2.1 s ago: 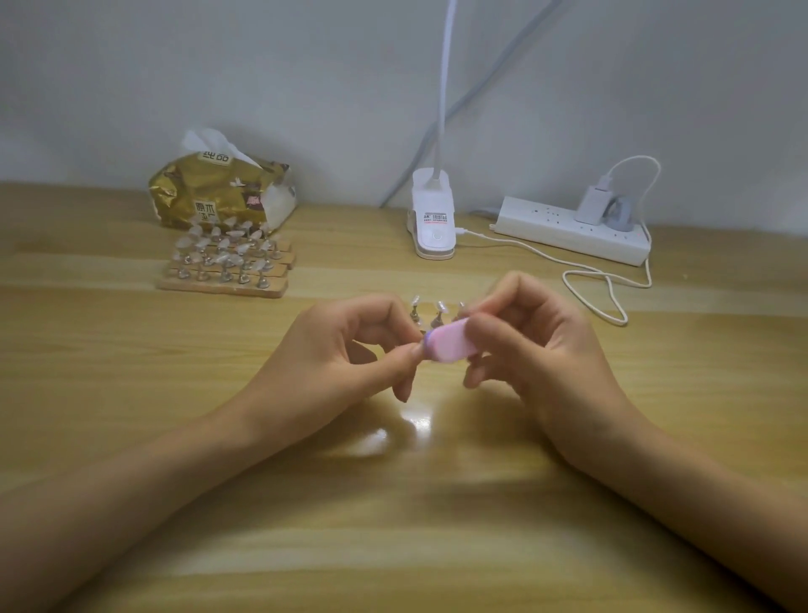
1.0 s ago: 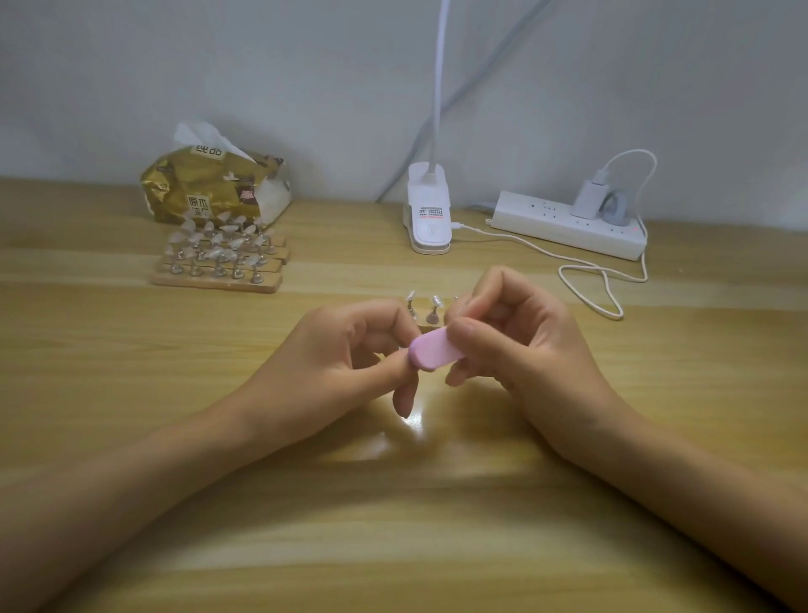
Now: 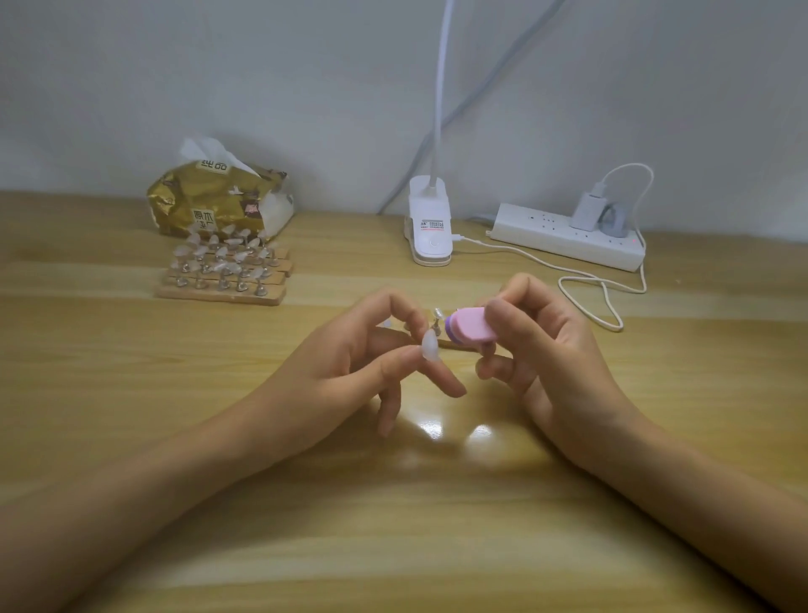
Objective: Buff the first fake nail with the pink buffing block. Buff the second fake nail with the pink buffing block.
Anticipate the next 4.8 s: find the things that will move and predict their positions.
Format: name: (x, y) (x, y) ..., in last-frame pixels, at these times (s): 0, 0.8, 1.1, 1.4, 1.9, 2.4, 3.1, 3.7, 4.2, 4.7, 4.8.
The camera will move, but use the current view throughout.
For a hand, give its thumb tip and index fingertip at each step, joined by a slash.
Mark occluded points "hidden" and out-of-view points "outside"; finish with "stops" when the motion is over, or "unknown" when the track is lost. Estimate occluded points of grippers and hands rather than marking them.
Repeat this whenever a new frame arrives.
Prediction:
pink buffing block: (472, 325) (456, 344) (437, 369) (450, 350) (478, 321) (461, 333) (516, 291) (497, 299) (494, 303) stops
wide fake nail on metal peg: (429, 345) (431, 359) (432, 364) (433, 369) (435, 363) (433, 362) (402, 305) (383, 304) (382, 309) (366, 321) (366, 321)
wooden nail holder strip: (444, 344) (444, 344) (444, 344) (444, 344) (444, 344) (444, 344) (444, 344) (444, 344) (432, 329) (419, 339) (419, 339)
left hand: (428, 347)/(421, 346) (430, 361)/(437, 369) (435, 372)/(437, 377) (430, 364)/(438, 370) (426, 367)/(435, 373) (425, 373)/(433, 379) (402, 312)/(396, 308) (392, 312)/(388, 308) (394, 322)/(386, 313) (378, 339)/(371, 332) (377, 339)/(372, 333)
right hand: (483, 309)/(504, 320) (454, 333)/(480, 329) (438, 346)/(469, 343) (455, 337)/(480, 338) (477, 312)/(513, 318) (455, 321)/(495, 322) (530, 276)/(542, 287) (507, 287)/(519, 294) (502, 291)/(512, 298) (504, 298)/(511, 301) (503, 298)/(510, 301)

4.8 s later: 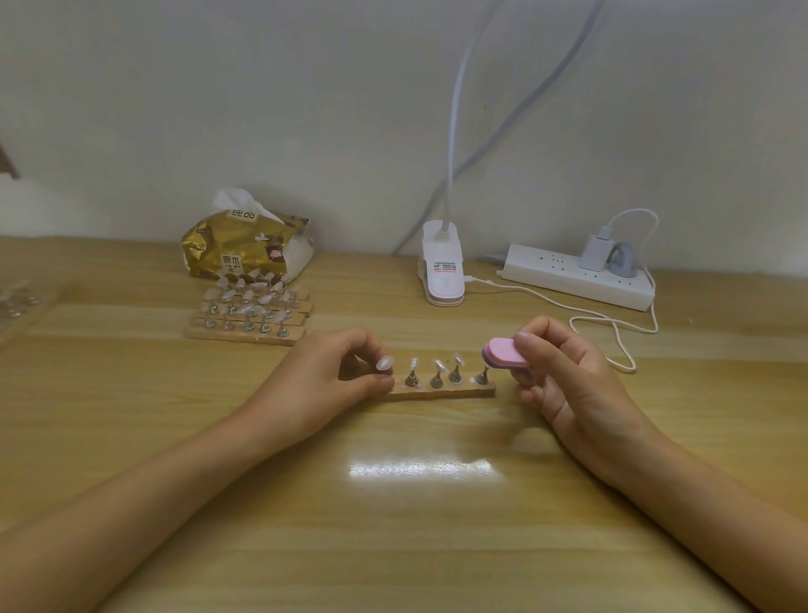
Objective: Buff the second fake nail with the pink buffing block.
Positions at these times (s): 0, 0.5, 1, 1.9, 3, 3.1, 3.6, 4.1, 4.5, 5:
pink buffing block: (506, 353) (506, 352) (508, 353) (481, 389) (452, 398) (435, 427) (450, 397) (445, 404) (429, 433) (454, 392)
narrow fake nail on metal peg: (412, 372) (412, 372) (412, 372) (435, 406) (427, 413) (427, 413) (428, 413) (424, 418) (429, 420) (434, 424)
wooden nail holder strip: (436, 391) (435, 391) (431, 406) (431, 406) (431, 406) (431, 406) (431, 406) (431, 406) (431, 406) hidden
left hand: (392, 381)/(388, 374) (398, 380)/(387, 374) (406, 402)/(413, 366) (436, 423)/(441, 421) (422, 419)/(426, 438) (432, 420)/(429, 440) (421, 421)/(426, 443) (422, 418)/(426, 435) (428, 431)/(427, 443) (424, 428)/(429, 447)
right hand: (515, 343)/(521, 347) (515, 342)/(524, 346) (517, 343)/(524, 346) (486, 384)/(495, 376) (450, 401)/(471, 398) (440, 419)/(458, 417) (451, 398)/(476, 394) (450, 404)/(463, 399) (430, 421)/(454, 412) (465, 387)/(480, 388)

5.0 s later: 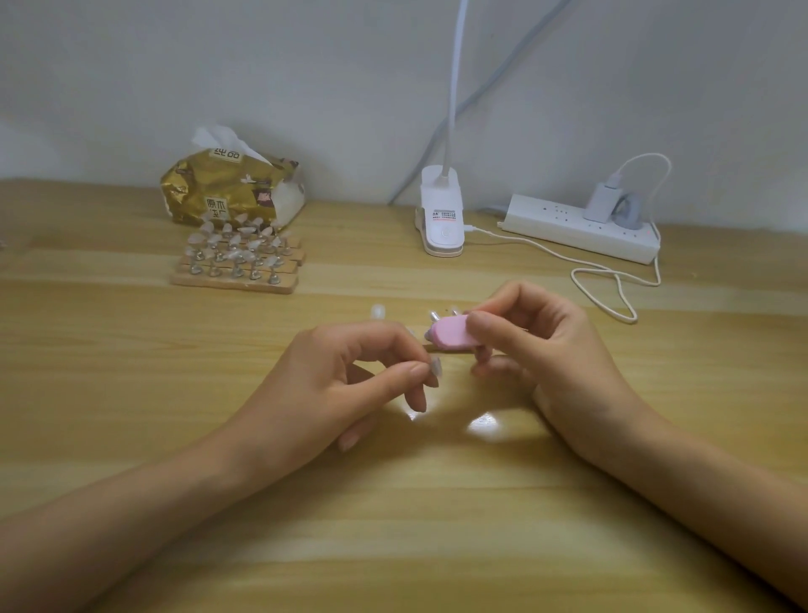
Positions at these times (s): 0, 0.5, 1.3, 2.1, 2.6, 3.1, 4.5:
pink buffing block: (456, 332) (452, 340) (451, 343) (457, 339) (431, 367) (441, 349) (465, 329)
narrow fake nail on metal peg: (434, 367) (432, 363) (434, 371) (432, 363) hidden hidden (411, 323)
left hand: (424, 370)/(429, 389) (426, 365)/(427, 388) (425, 368)/(430, 389) (422, 361)/(430, 386) (424, 357)/(434, 377) (428, 359)/(434, 381) (410, 332)/(424, 344)
right hand: (467, 327)/(483, 329) (443, 347)/(478, 342) (465, 332)/(478, 334) (467, 329)/(489, 330) (437, 359)/(458, 354) (437, 354)/(465, 342) (485, 326)/(485, 319)

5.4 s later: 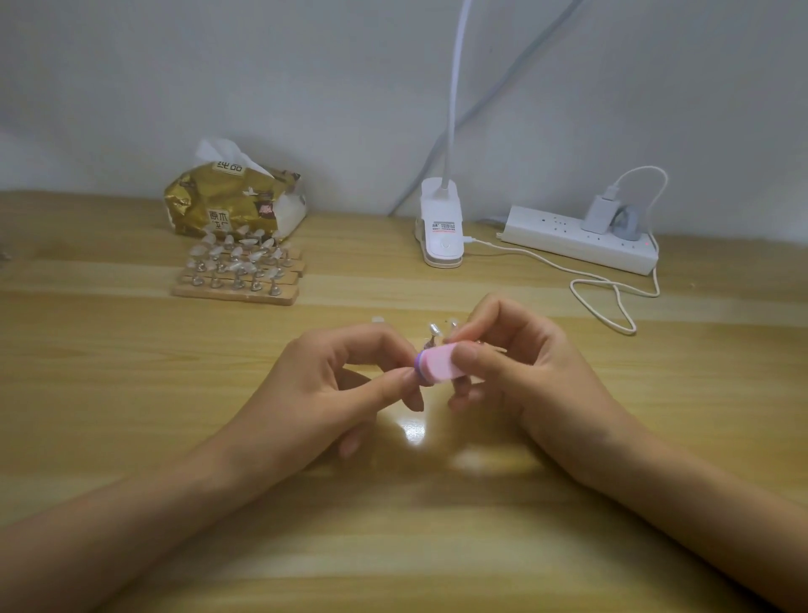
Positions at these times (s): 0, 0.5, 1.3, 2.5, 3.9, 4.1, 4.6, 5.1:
pink buffing block: (441, 363) (444, 359) (426, 383) (426, 386) (445, 354) stops

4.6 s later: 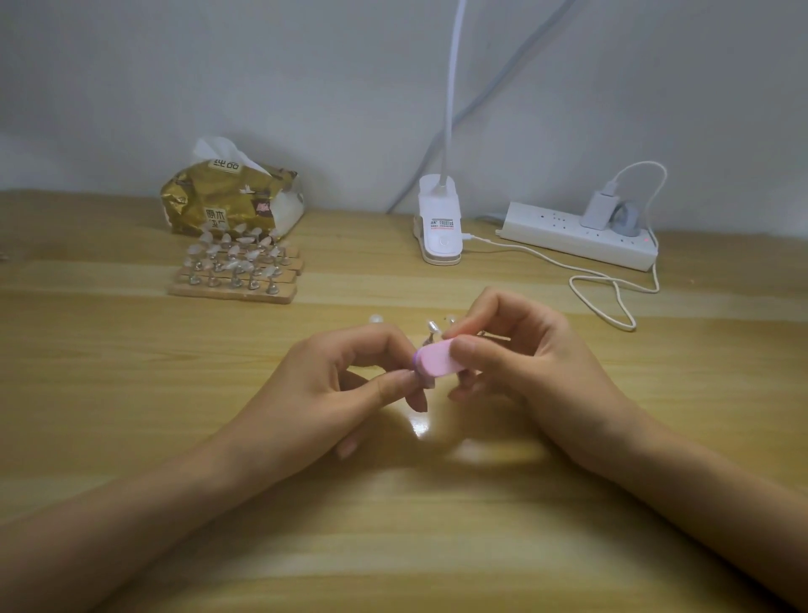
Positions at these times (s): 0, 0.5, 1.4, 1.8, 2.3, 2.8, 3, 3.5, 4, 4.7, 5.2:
pink buffing block: (439, 359) (440, 353) (428, 381) (444, 348) (460, 330) (443, 353) stops
right hand: (441, 357)/(460, 353) (440, 353)/(464, 352) (436, 369)/(451, 366) (447, 353)/(466, 350) (460, 336)/(486, 333) (445, 355)/(461, 357) (441, 358)/(462, 355) (438, 357)/(458, 354) (446, 358)/(456, 354) (451, 350)/(458, 350) (441, 356)/(458, 350)

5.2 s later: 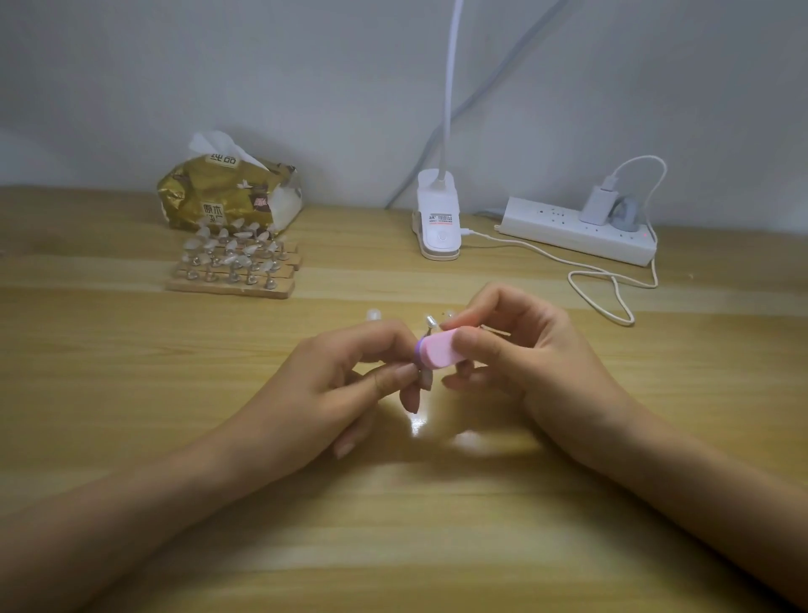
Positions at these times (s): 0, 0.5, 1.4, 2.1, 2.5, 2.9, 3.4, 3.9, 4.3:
pink buffing block: (441, 349) (442, 346) (439, 346) (445, 353) (432, 355) (455, 336) (452, 338) (436, 363) (440, 356)
narrow fake nail on metal peg: (425, 378) (426, 379) (419, 366) (416, 358) (420, 360) (424, 363) (426, 367) (426, 387) (425, 383)
right hand: (438, 350)/(456, 344) (440, 344)/(459, 340) (438, 345)/(458, 344) (437, 349)/(462, 340) (428, 357)/(460, 347) (443, 344)/(479, 337) (448, 344)/(477, 336) (438, 357)/(451, 351) (445, 349)/(456, 347)

